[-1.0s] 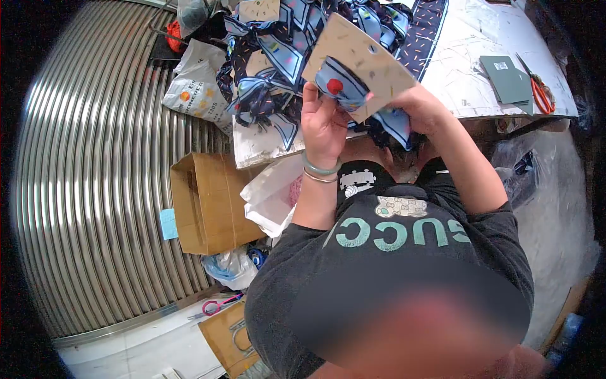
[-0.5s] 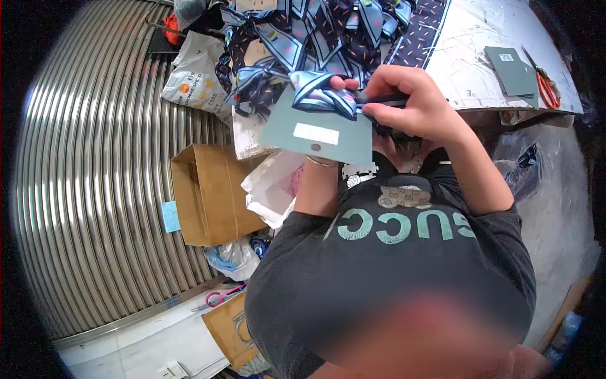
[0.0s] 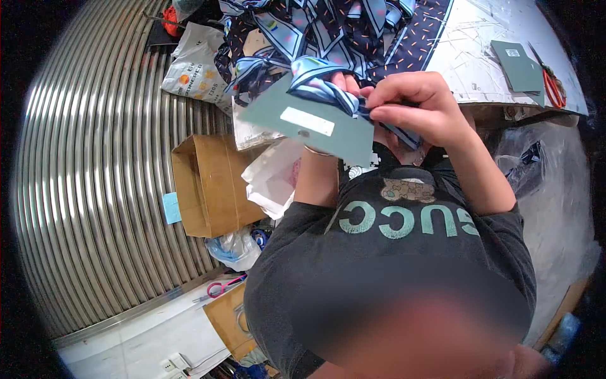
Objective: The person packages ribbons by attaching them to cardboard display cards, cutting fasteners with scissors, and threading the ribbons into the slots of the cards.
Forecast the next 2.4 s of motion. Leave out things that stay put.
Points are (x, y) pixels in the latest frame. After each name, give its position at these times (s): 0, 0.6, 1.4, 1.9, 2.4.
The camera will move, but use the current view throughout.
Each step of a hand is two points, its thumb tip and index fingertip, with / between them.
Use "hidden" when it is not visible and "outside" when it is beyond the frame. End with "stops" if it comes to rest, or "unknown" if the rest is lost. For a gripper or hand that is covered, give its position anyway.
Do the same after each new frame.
patterned cardboard display card: (308, 118) (377, 61) (381, 64) (382, 65) (402, 79)
blue patterned ribbon: (324, 85) (358, 74) (372, 79) (374, 78) (387, 89)
left hand: (294, 91)/(323, 90) (325, 74)/(351, 54) (331, 77)/(359, 66) (323, 81)/(362, 69) (349, 72)/(382, 67)
right hand: (376, 118)/(374, 109) (397, 86)/(381, 75) (410, 73)/(397, 71) (416, 75)/(399, 65) (419, 101)/(405, 78)

